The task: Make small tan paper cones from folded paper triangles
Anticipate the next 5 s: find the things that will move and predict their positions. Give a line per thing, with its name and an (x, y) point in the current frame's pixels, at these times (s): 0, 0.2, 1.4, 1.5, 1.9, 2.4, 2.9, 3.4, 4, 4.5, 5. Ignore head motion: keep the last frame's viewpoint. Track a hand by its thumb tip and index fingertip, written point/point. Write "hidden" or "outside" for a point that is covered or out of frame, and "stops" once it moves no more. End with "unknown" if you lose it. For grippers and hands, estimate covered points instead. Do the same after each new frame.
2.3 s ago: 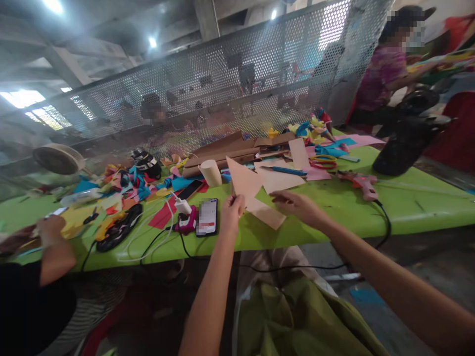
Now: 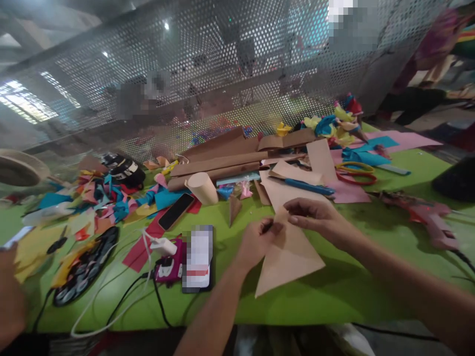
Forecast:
tan folded paper sheet: (286, 253) (295, 253) (287, 203) (292, 202) (294, 202) (290, 204) (278, 209) (275, 210) (296, 242) (300, 256) (294, 249)
small brown paper cone: (234, 207) (234, 207) (234, 207) (234, 207) (220, 208) stops
left hand: (285, 222)/(282, 232) (290, 228)/(289, 235) (291, 234)/(262, 197) (273, 222)/(260, 200) (253, 216)/(252, 208) (277, 221)/(274, 204) (265, 213)/(263, 209) (250, 210)/(252, 211) (260, 236)/(247, 208) (313, 347)/(305, 279) (269, 263)/(268, 264)
right hand: (286, 218)/(282, 216) (286, 211)/(298, 221) (290, 204)/(293, 201) (293, 201)/(295, 197) (299, 200)/(300, 194) unknown

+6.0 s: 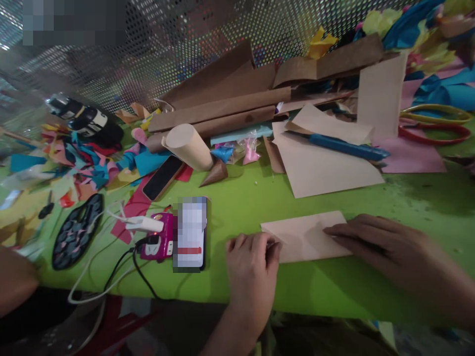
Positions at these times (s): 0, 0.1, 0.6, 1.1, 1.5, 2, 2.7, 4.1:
tan folded paper sheet: (306, 237) (305, 237) (304, 237) (303, 236) (303, 234) (302, 233) (307, 234) (318, 245)
left hand: (271, 246)/(274, 247) (272, 245)/(274, 246) (270, 241)/(273, 244) (269, 240)/(272, 242) (273, 243)/(289, 235) (302, 288)/(311, 247) (291, 295)/(294, 255) (296, 252)/(290, 238)
right hand: (347, 237)/(328, 234) (350, 238)/(328, 235) (346, 235)/(324, 232) (339, 231)/(324, 231) (338, 230)/(327, 228) (340, 230)/(327, 223) (351, 295)/(334, 262) (367, 261)/(349, 233)

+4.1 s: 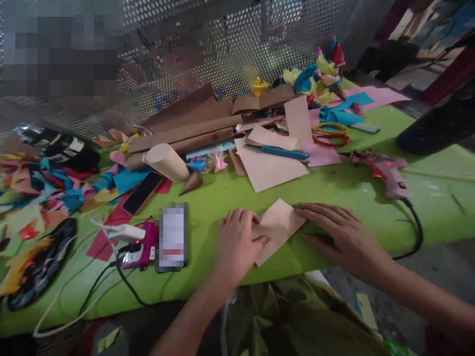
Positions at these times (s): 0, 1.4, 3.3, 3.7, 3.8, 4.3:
tan folded paper sheet: (276, 227) (287, 228) (272, 222) (289, 238) (285, 236) (276, 221)
left hand: (263, 238)/(257, 226) (258, 212)/(249, 191) (267, 254)/(273, 241) (274, 272)/(275, 256) (275, 272)/(274, 254) (256, 239)/(261, 241)
right hand: (307, 231)/(293, 213) (304, 196)/(303, 200) (190, 265)/(189, 264) unknown

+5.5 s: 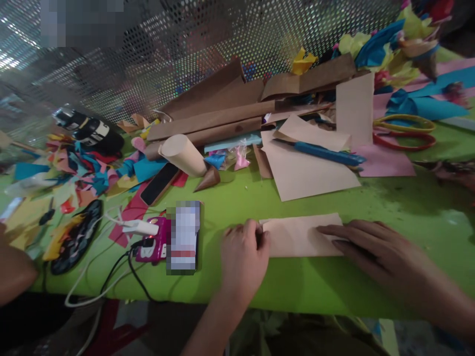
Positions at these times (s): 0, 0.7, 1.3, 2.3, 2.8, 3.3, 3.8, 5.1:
tan folded paper sheet: (303, 236) (302, 236) (299, 234) (296, 231) (300, 230) (306, 233) (307, 237) (319, 301)
left hand: (260, 235)/(260, 240) (258, 232)/(259, 239) (257, 231)/(259, 237) (316, 295)/(306, 250) (318, 305)/(305, 250) (305, 301)/(300, 253) (283, 292)/(286, 255) (339, 325)/(334, 331)
right hand: (337, 242)/(317, 233) (338, 239)/(319, 231) (336, 236)/(319, 228) (334, 249)/(300, 234) (337, 264)/(305, 241) (351, 289)/(327, 260) (352, 291)/(333, 261) outside/(350, 337)

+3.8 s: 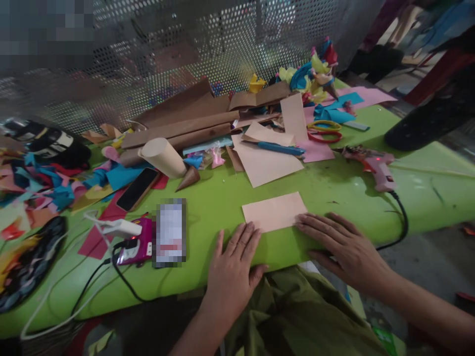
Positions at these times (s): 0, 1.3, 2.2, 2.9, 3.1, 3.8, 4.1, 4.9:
tan folded paper sheet: (275, 213) (281, 242) (286, 254) (286, 254) (284, 248) (282, 249) (280, 244) (278, 243)
left hand: (262, 261)/(261, 230) (296, 256)/(294, 263) (307, 268)/(307, 274) (312, 275)/(313, 273) (305, 266)/(302, 268) (310, 271)/(315, 269) (294, 260)/(294, 261) (289, 256)/(285, 260)
right hand: (310, 246)/(294, 225) (312, 272)/(303, 263) (326, 291)/(313, 273) (325, 288)/(314, 270) (323, 287)/(313, 271) (324, 279)/(316, 277) (318, 272)/(306, 265) (319, 276)/(307, 263)

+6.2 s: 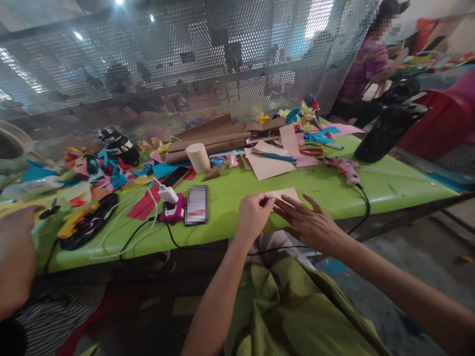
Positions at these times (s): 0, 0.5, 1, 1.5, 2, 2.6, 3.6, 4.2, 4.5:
tan folded paper sheet: (278, 201) (278, 201) (277, 208) (269, 203) (271, 196) (267, 192) (282, 205) (275, 198) (279, 199)
left hand: (273, 199)/(276, 204) (271, 200)/(274, 205) (259, 213)/(254, 198) (267, 204)/(272, 208) (265, 201)/(259, 198) (260, 196)/(262, 194) (261, 201)/(261, 200) (265, 204)/(260, 199) (268, 207)/(263, 203)
right hand: (283, 227)/(273, 205) (284, 226)/(272, 207) (293, 220)/(283, 207) (283, 223)/(270, 213) (280, 198)/(289, 205) (281, 194)/(282, 199) (289, 188)/(290, 186) (301, 191)/(299, 167) (306, 197)/(289, 194)

